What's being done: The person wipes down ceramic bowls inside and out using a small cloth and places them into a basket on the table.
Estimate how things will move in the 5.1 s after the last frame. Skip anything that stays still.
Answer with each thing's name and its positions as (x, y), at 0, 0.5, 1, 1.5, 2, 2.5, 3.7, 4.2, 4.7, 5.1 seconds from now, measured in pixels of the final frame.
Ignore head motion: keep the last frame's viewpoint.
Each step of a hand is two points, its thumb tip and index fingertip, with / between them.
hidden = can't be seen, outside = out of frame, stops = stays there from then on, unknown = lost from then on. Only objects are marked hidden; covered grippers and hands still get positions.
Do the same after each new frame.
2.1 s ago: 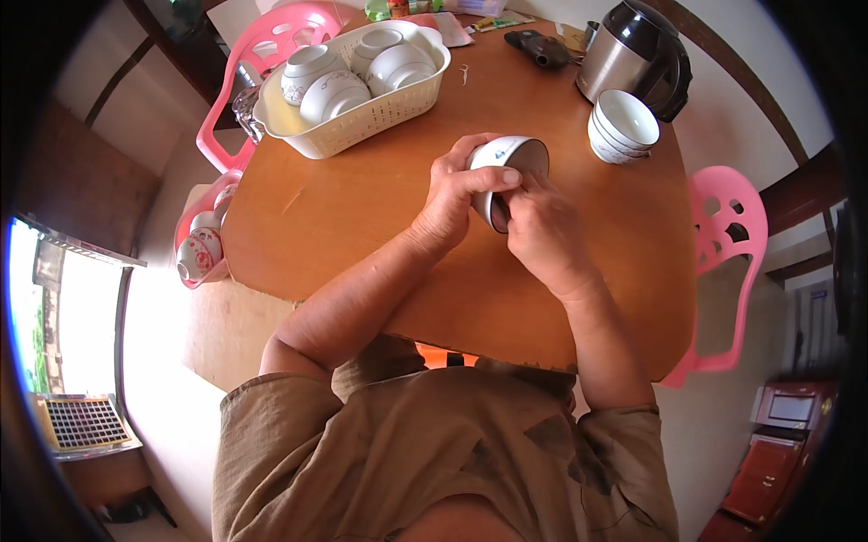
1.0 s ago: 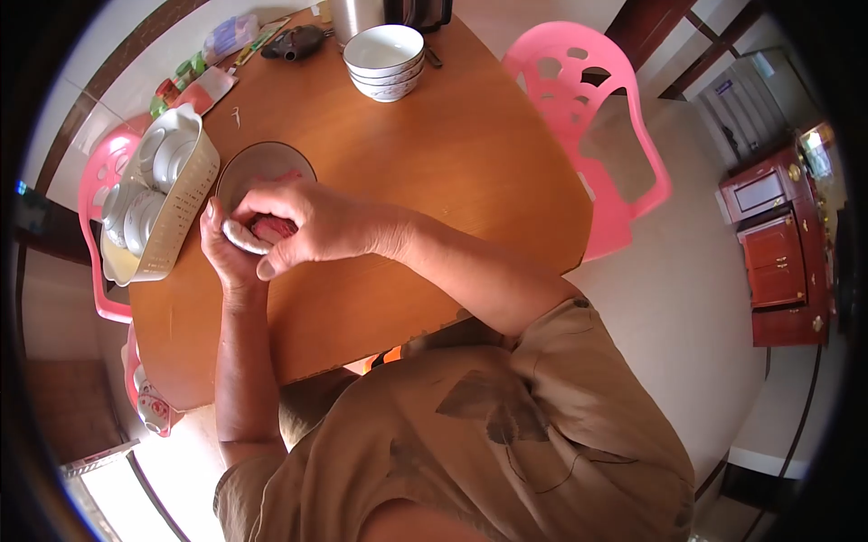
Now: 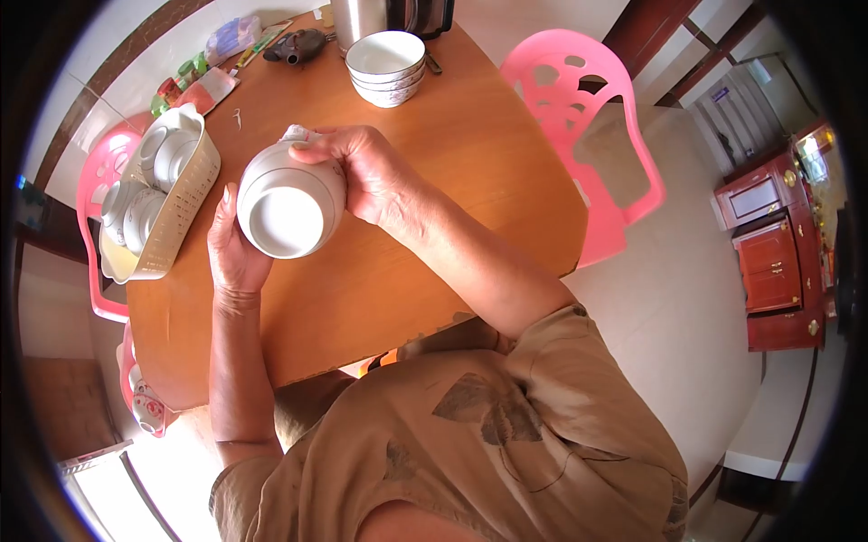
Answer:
white floral ceramic bowl: (290, 201) (265, 197) (254, 214) (245, 188) (223, 191) (254, 201) (265, 179) (258, 207) (264, 214) (262, 215)
small pink and white cloth: (297, 135) (325, 125) (256, 186) (273, 202) (222, 238) (258, 142) (343, 139) (298, 178) (321, 160) (304, 170)
left hand: (218, 193)/(249, 175) (211, 180)/(246, 159) (216, 183)/(254, 183) (197, 187)/(221, 162) (187, 187)/(207, 173) (203, 182)/(231, 167) (257, 200)/(268, 180) (221, 181)/(241, 196) (210, 182)/(248, 199) (228, 186)/(248, 195)
right hand: (295, 150)/(288, 146) (351, 83)/(347, 88) (258, 169)/(243, 166) (277, 198)/(270, 174) (218, 228)/(213, 221) (222, 138)/(231, 161) (309, 103)/(288, 121) (260, 145)/(253, 146) (283, 132)/(266, 150) (283, 147)/(286, 143)

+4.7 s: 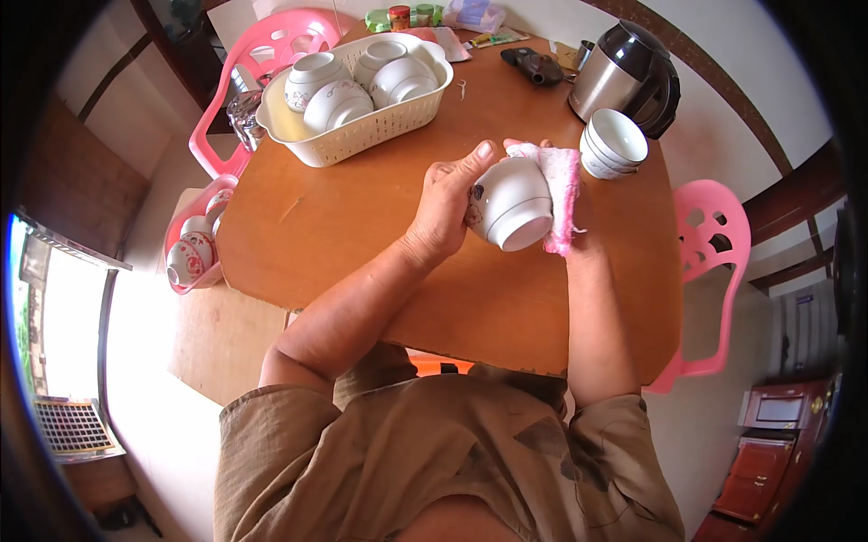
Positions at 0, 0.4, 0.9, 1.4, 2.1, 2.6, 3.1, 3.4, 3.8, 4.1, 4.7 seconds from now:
white floral ceramic bowl: (510, 203) (500, 201) (499, 193) (489, 181) (461, 166) (493, 191) (461, 166) (457, 160) (465, 165) (472, 171) (488, 200)
small pink and white cloth: (559, 192) (543, 191) (543, 178) (536, 172) (468, 178) (525, 158) (491, 177) (486, 191) (477, 191) (499, 189) (513, 193)
left hand: (482, 141)/(499, 179) (489, 155)/(496, 175) (481, 146)/(497, 168) (451, 134)/(478, 140) (438, 138)/(474, 140) (467, 143)/(490, 153) (433, 127)/(458, 132) (428, 123)/(448, 126) (441, 131)/(461, 139) (454, 134)/(467, 146) (467, 144)/(487, 172)
right hand: (549, 149)/(515, 148) (541, 160)/(541, 158) (543, 149)/(531, 136) (554, 150)/(544, 151) (484, 192)/(481, 185) (535, 149)/(524, 149) (508, 175)/(508, 166) (499, 173)/(501, 167) (498, 182)/(494, 171) (518, 169)/(521, 160) (518, 154)/(505, 142)

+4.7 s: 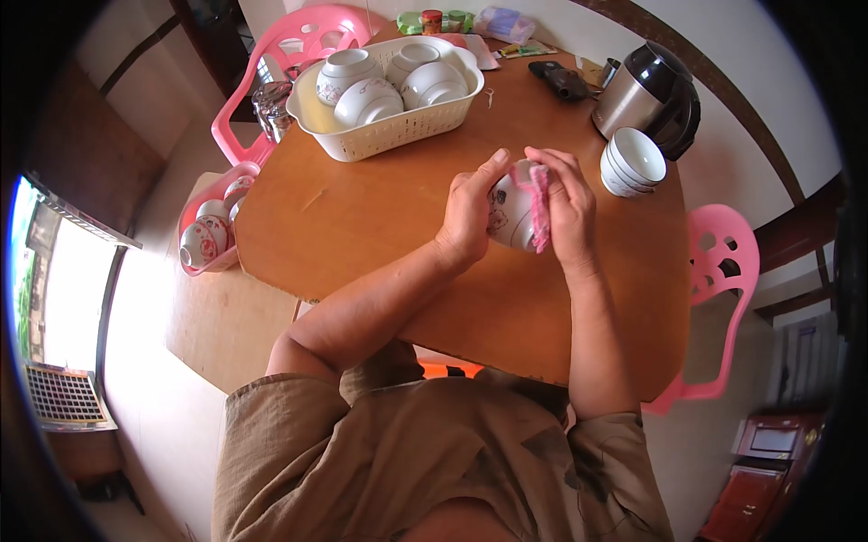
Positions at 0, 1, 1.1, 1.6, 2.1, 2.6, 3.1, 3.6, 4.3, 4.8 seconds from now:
white floral ceramic bowl: (513, 207) (511, 187) (502, 179) (499, 174) (506, 186) (524, 194) (524, 187) (482, 137) (423, 19) (425, 35)
small pink and white cloth: (537, 203) (555, 190) (545, 186) (544, 176) (543, 170) (558, 179) (555, 179) (538, 185) (524, 190) (524, 190)
left hand: (497, 151)/(514, 181) (479, 140)/(505, 147) (465, 138)/(495, 143) (462, 134)/(495, 138) (474, 142)/(500, 150) (494, 152)/(509, 162) (545, 219)/(522, 141) (469, 127)/(478, 116) (441, 5)/(416, 9) (444, 23)/(415, 27)
right hand: (545, 166)/(533, 153) (569, 162)/(542, 148) (563, 165)/(537, 151) (557, 164)/(540, 140) (559, 164)/(539, 147) (576, 169)/(569, 155) (571, 164)/(567, 141) (540, 178)/(548, 161) (529, 193)/(542, 169) (527, 190)/(541, 168)

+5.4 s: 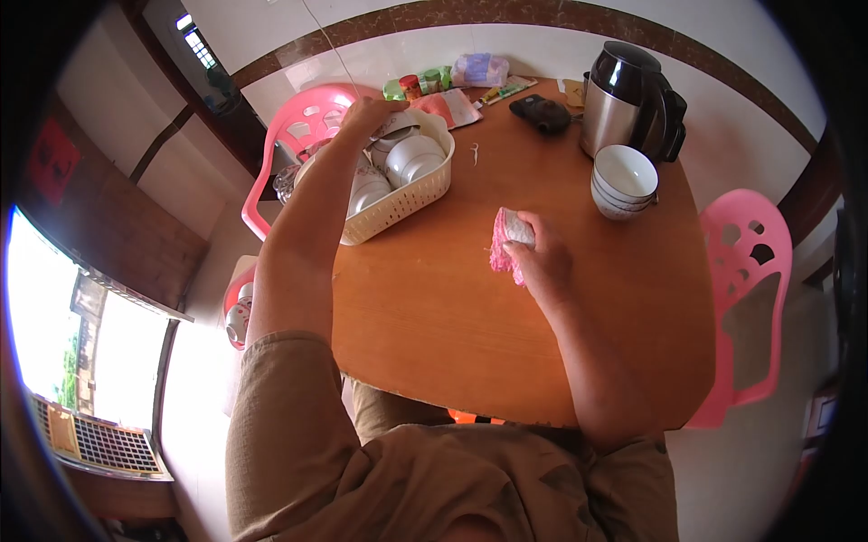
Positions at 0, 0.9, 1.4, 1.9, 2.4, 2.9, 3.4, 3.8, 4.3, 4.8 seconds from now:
small pink and white cloth: (510, 241) (505, 239) (519, 229) (524, 227) (529, 225) (543, 225) (523, 236) (497, 251) (479, 305) (472, 308)
white floral ceramic bowl: (625, 175) (625, 175) (625, 175) (623, 173) (572, 127) (468, 211) (488, 234) (503, 269) (497, 263) (485, 255)
left hand: (407, 107)/(386, 116) (392, 109)/(377, 116) (599, 161)/(579, 156) (596, 166)/(592, 168) (555, 160)/(564, 161) (464, 231)/(469, 209) (467, 235)/(477, 217) (471, 224)/(501, 236) (468, 221)/(494, 233) (458, 224)/(477, 232)
right hand: (513, 242)/(523, 218) (513, 246)/(520, 219) (495, 257)/(501, 243) (513, 246)/(516, 230) (531, 224)/(535, 227) (573, 203)/(569, 204) (525, 224)/(526, 219) (500, 240)/(492, 235) (476, 281)/(474, 281) (468, 289)/(460, 288)

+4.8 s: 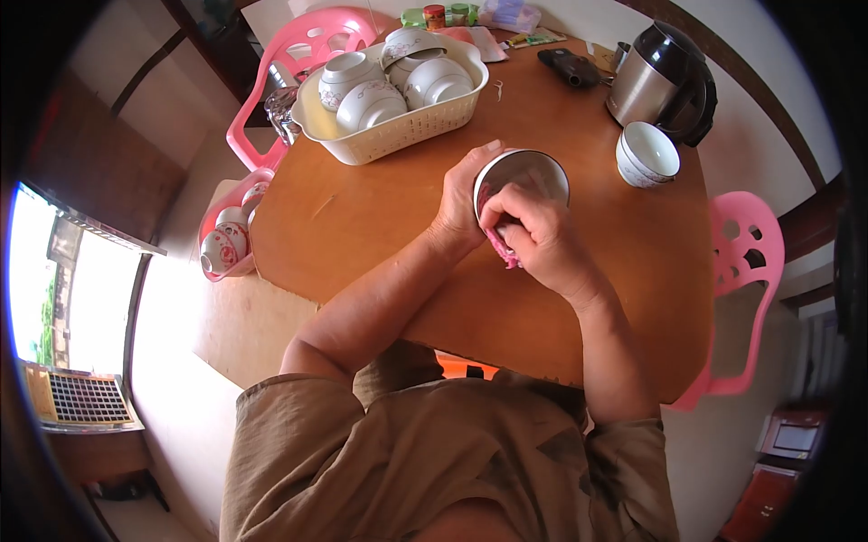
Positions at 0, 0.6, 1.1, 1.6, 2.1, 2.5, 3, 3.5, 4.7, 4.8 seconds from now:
small pink and white cloth: (505, 244) (532, 196) (526, 193) (500, 208) (502, 198) (544, 179) (516, 237) (554, 175) (570, 176) (573, 168)
white floral ceramic bowl: (521, 190) (509, 180) (523, 222) (516, 241) (522, 239) (523, 214) (508, 175) (530, 210) (530, 196) (530, 188)
left hand: (498, 150)/(513, 164) (475, 136)/(495, 145) (523, 170)/(532, 177) (520, 181)/(535, 189) (522, 184)/(536, 185) (506, 156)/(528, 173) (487, 143)/(507, 135) (555, 203)/(546, 174) (548, 214)/(540, 163) (546, 213)/(536, 154)
right hand: (501, 223)/(494, 220) (534, 174)/(556, 177) (548, 183)/(543, 154) (511, 203)/(499, 170) (523, 197)/(512, 166) (544, 173)/(549, 161) (517, 190)/(502, 191) (551, 170)/(554, 160) (550, 171)/(555, 163) (547, 169)/(544, 168)

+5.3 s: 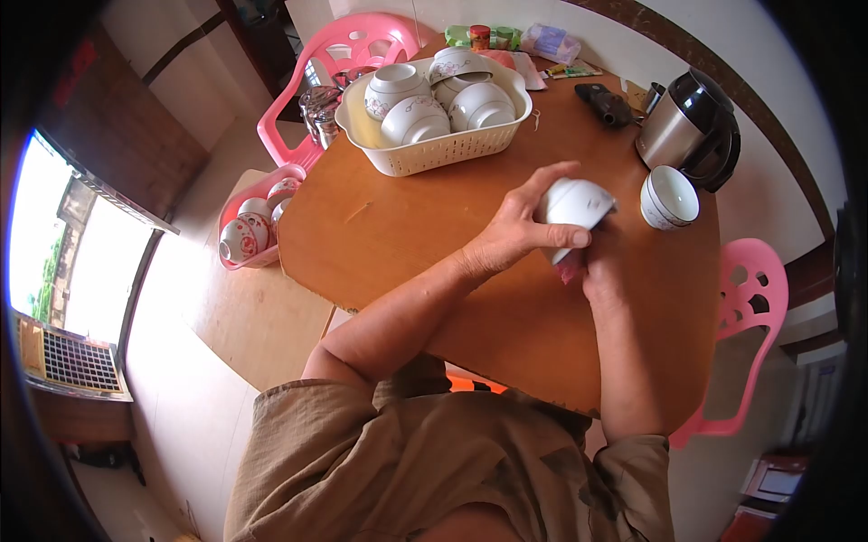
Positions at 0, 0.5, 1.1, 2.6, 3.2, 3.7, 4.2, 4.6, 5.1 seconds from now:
small pink and white cloth: (568, 268) (604, 210) (549, 268) (544, 253) (553, 218) (555, 221) (534, 223) (550, 220) (566, 218)
white floral ceramic bowl: (574, 214) (565, 235) (549, 206) (551, 233) (547, 231) (550, 227) (546, 249) (543, 265) (543, 219)
left hand: (588, 241)/(576, 170) (585, 258)/(577, 198) (572, 234)/(555, 164) (535, 175)/(560, 205) (532, 170)/(574, 194) (535, 175)/(560, 196) (525, 185)/(555, 181) (555, 217)/(560, 204) (529, 170)/(550, 178)
right hand: (579, 211)/(572, 209) (576, 211)/(572, 200) (548, 228)/(532, 241) (560, 230)/(546, 230) (547, 233)/(541, 223) (541, 234)/(539, 226) (531, 252)/(534, 234) (564, 225)/(557, 201) (568, 216)/(570, 234)

